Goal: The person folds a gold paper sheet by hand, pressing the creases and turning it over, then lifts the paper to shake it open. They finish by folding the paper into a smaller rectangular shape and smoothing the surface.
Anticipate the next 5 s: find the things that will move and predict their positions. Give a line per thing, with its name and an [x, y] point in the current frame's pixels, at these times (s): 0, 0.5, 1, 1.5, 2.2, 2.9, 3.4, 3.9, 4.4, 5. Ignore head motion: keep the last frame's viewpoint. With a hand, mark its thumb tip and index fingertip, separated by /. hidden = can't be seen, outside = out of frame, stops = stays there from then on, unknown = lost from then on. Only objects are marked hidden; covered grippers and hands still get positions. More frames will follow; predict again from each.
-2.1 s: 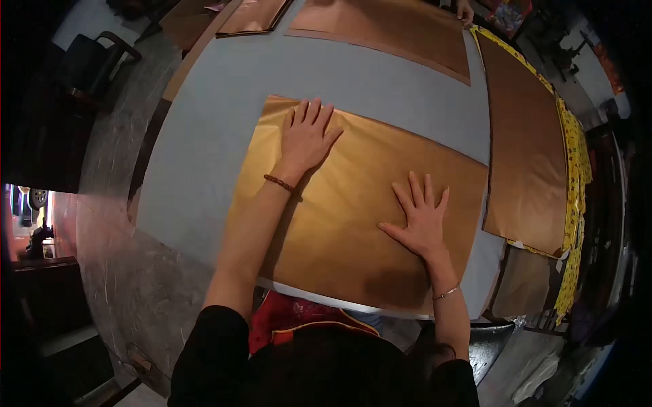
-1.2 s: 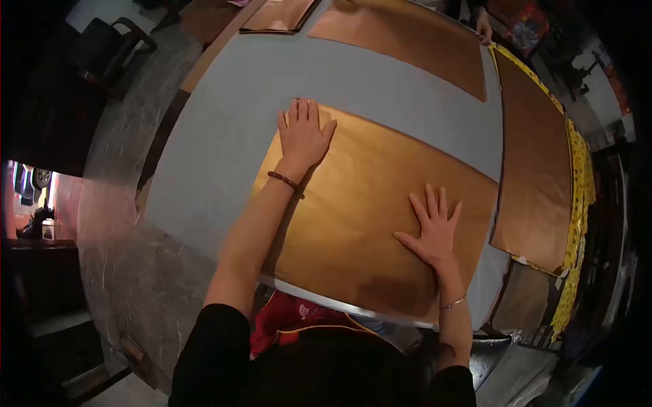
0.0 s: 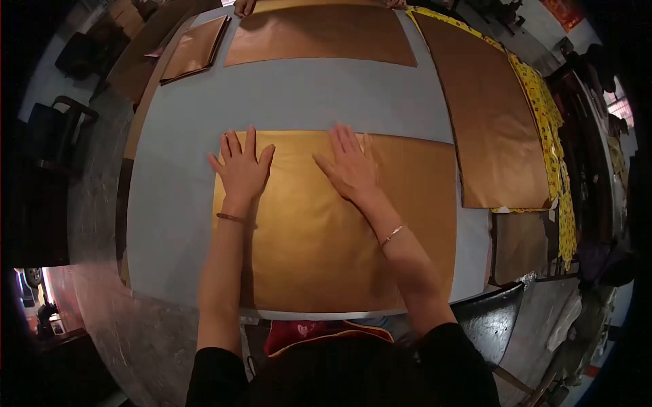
left hand: [270, 148]/[248, 129] [271, 149]/[248, 129] [270, 149]/[249, 129] [267, 149]/[246, 129] [389, 170]/[369, 138] [279, 152]/[255, 128] [214, 158]/[193, 147] [215, 294]/[190, 285] [210, 283]/[191, 270] [289, 201]/[274, 173]
right hand: [316, 158]/[335, 128] [425, 154]/[447, 138] [306, 169]/[317, 135] [407, 158]/[427, 136] unknown

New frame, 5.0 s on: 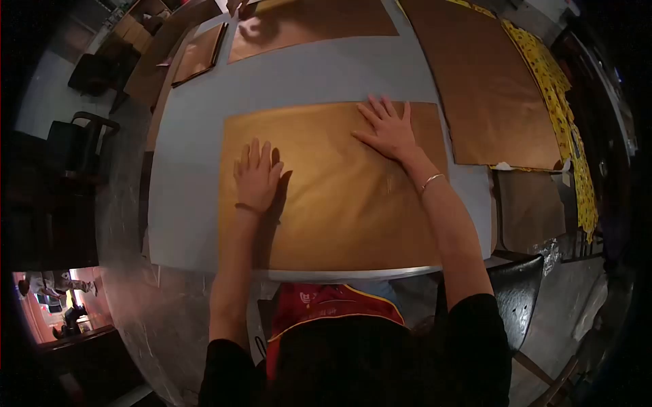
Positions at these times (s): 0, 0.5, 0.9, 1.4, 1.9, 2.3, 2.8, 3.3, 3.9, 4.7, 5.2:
gold paper sheet: [332, 187] [332, 187] [332, 187] [340, 192] [343, 190] [335, 191] [336, 187] [329, 128] [314, 148] [322, 174] [322, 170]
left hand: [279, 165]/[265, 142] [288, 124]/[268, 105] [260, 117]/[262, 105] [264, 115]/[264, 107] [267, 116]/[267, 109] [267, 116]/[268, 109] [262, 114]/[261, 109] [184, 96]/[186, 89] [195, 233]/[196, 232] [226, 257]/[225, 254] [244, 249]/[240, 236]

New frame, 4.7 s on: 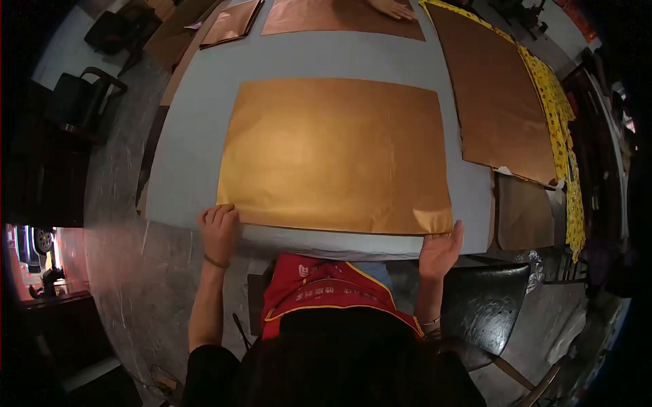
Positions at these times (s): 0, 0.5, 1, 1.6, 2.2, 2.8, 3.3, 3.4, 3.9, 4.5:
gold paper sheet: [334, 155] [330, 153] [340, 153] [330, 145] [319, 144] [317, 150] [321, 156] [321, 161] [324, 169] [339, 165]
left hand: [233, 215]/[234, 211] [258, 205]/[257, 192] [358, 160]/[339, 132] [296, 113]/[324, 114] [295, 128]/[297, 103] [273, 150]/[268, 121] [273, 154]/[255, 132] [272, 165]/[253, 145] [274, 196]/[259, 162] [294, 188]/[280, 153]
right hand: [460, 229]/[457, 215] [442, 212]/[436, 201] [464, 211]/[459, 195] [301, 196]/[291, 173] [357, 211]/[380, 179] [388, 206]/[379, 179] [392, 211]/[386, 182] [395, 210]/[388, 181] [393, 215]/[390, 194] [404, 221]/[406, 195]

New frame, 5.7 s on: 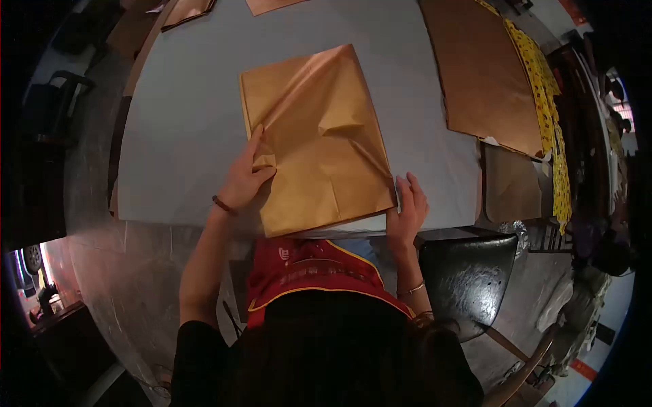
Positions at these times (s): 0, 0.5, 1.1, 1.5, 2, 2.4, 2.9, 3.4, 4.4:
gold paper sheet: [316, 142] [316, 142] [317, 136] [319, 135] [321, 136] [331, 136] [333, 130] [334, 131] [349, 130]
left hand: [272, 170]/[258, 125] [268, 161]/[249, 120] [246, 59]/[244, 55] [271, 60]/[271, 63] [341, 40]/[328, 51] [327, 41]/[318, 48] [327, 38]/[324, 30] [320, 45]/[324, 33] [292, 53]/[293, 44]
right hand: [399, 203]/[401, 177] [399, 201]/[394, 184] [400, 201]/[397, 182] [406, 197]/[404, 179] [405, 185]/[403, 172] [419, 181]/[415, 164] [425, 172]/[423, 154] [429, 170]/[427, 152] [415, 185]/[415, 177]

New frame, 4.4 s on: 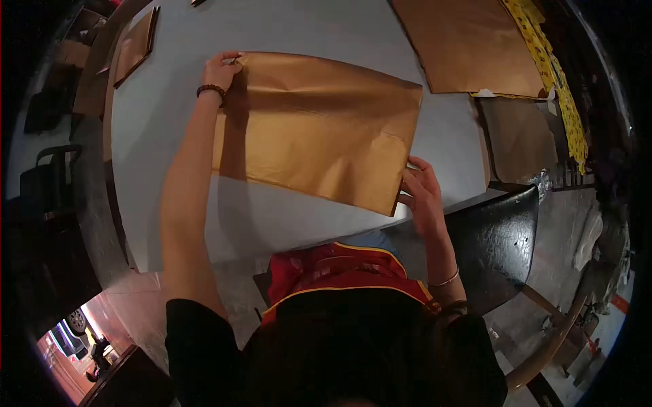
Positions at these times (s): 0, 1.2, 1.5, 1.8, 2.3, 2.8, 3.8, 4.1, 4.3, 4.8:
gold paper sheet: [320, 128] [304, 132] [296, 137] [299, 137] [292, 137] [292, 138] [290, 138] [294, 136] [296, 137] [313, 131]
left hand: [239, 65]/[237, 55] [219, 93]/[210, 76] [204, 145]/[198, 123] [209, 157]/[200, 134] [205, 164]/[199, 139] [206, 169]/[202, 142] [256, 183]/[251, 157] [278, 194]/[270, 162] [275, 192]/[269, 162] [275, 187]/[279, 163]
right hand: [406, 171]/[407, 159] [393, 193]/[390, 195] [396, 191]/[394, 193] [397, 191]/[396, 192] [396, 191]/[395, 191] [397, 191]/[396, 190] [397, 191]/[397, 191] [397, 191]/[396, 190] [397, 193]/[396, 190] [400, 196]/[400, 191]

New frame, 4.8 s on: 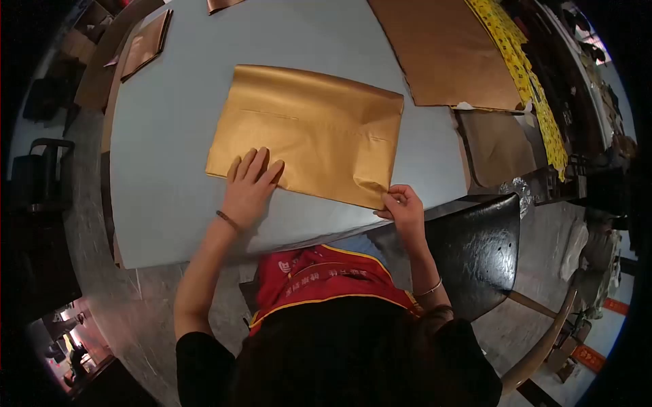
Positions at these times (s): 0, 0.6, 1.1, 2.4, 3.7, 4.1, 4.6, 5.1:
left hand: [271, 184]/[277, 161] [273, 184]/[279, 165] [286, 187]/[290, 162] [363, 206]/[374, 197] [370, 144]/[366, 114] [370, 142]/[366, 113] [365, 142]/[357, 110] [357, 132]/[345, 108]
right hand: [386, 194]/[386, 191] [388, 192]/[387, 187] [391, 193]/[388, 188] [387, 194]/[389, 186] [413, 109]/[415, 105] [402, 88]/[401, 83] [345, 121]/[347, 98] [357, 115]/[355, 94]

